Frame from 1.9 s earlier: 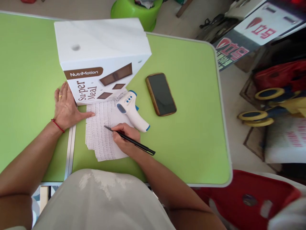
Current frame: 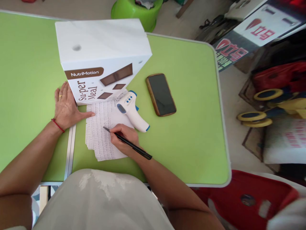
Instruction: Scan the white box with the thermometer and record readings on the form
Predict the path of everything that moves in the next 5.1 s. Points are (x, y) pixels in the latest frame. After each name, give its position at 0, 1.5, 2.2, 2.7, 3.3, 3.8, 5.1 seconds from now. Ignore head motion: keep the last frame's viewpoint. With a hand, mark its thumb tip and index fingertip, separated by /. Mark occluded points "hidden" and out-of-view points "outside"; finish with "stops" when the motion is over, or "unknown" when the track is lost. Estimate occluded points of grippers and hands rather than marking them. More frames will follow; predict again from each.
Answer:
white NutriMotion Super Meal box: (101, 61) (101, 61) (97, 66) (94, 70) (102, 85) stops
white and blue infrared thermometer: (131, 111) (131, 111) (131, 111) (124, 104) (114, 131) (117, 124) (116, 124)
black pen: (128, 142) (131, 141) (112, 137) (116, 149) stops
left hand: (96, 116)/(79, 83) (96, 116)/(79, 83) (91, 105)/(76, 74) (88, 102)/(74, 80) (92, 108)/(84, 93) stops
right hand: (114, 132)/(111, 135) (116, 131)/(114, 134) (111, 127)/(102, 126) (121, 112)/(129, 102) (104, 139)/(106, 134) (107, 132)/(106, 127) (106, 133)/(105, 129)

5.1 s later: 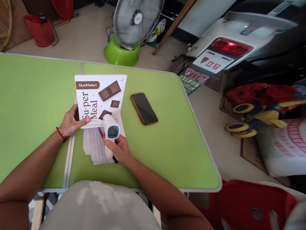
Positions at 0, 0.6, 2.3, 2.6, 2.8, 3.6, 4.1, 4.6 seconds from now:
white NutriMotion Super Meal box: (99, 101) (99, 101) (94, 90) (94, 90) (94, 90) (94, 90) (94, 90) hidden
white and blue infrared thermometer: (111, 132) (111, 131) (125, 124) stops
black pen: (113, 156) (113, 156) (109, 145) (110, 142) (122, 143) (122, 142) (119, 142) (124, 137)
left hand: (91, 120)/(86, 107) (91, 121)/(86, 108) (93, 124)/(77, 100) (94, 128)/(78, 101) (92, 121)/(79, 101) (91, 117)/(74, 93) (94, 123)/(86, 102) unknown
right hand: (103, 141)/(103, 139) (103, 142)/(103, 139) (106, 138)/(100, 134) (107, 138)/(106, 128) (110, 136)/(106, 136) (107, 134)/(105, 132) (107, 133)/(106, 129) (108, 130)/(105, 128)

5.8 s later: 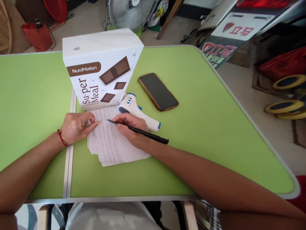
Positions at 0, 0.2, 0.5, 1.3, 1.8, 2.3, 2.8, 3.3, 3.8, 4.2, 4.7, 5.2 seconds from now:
black pen: (138, 131) (139, 130) (137, 130) (131, 131) (132, 131) (132, 132) (134, 132) (134, 131) (132, 131) stops
left hand: (100, 122)/(92, 124) (93, 116)/(85, 123) (98, 123)/(91, 122) (100, 128)/(96, 120) stops
right hand: (116, 125)/(113, 123) (115, 125)/(115, 124) (114, 126)/(113, 127) (111, 127)/(109, 127) (112, 127)/(109, 127) (112, 127)/(110, 127) (114, 127)/(110, 128) (114, 126)/(111, 126) (114, 125)/(110, 126) (114, 126)/(112, 127) (112, 128)/(108, 129) (113, 127)/(109, 127)

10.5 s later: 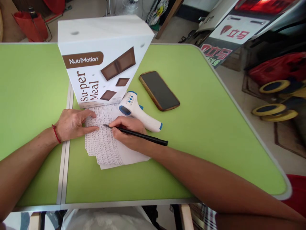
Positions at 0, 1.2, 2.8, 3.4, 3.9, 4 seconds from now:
white NutriMotion Super Meal box: (102, 59) (102, 59) hidden (102, 79) stops
white and blue infrared thermometer: (137, 111) (137, 111) (138, 98) (121, 121) stops
black pen: (136, 134) (138, 133) (122, 155) stops
right hand: (114, 128)/(109, 129) (116, 127)/(112, 129) (132, 111)/(132, 107) (114, 134)/(114, 133) (110, 134)/(110, 130) (110, 134)/(110, 132)

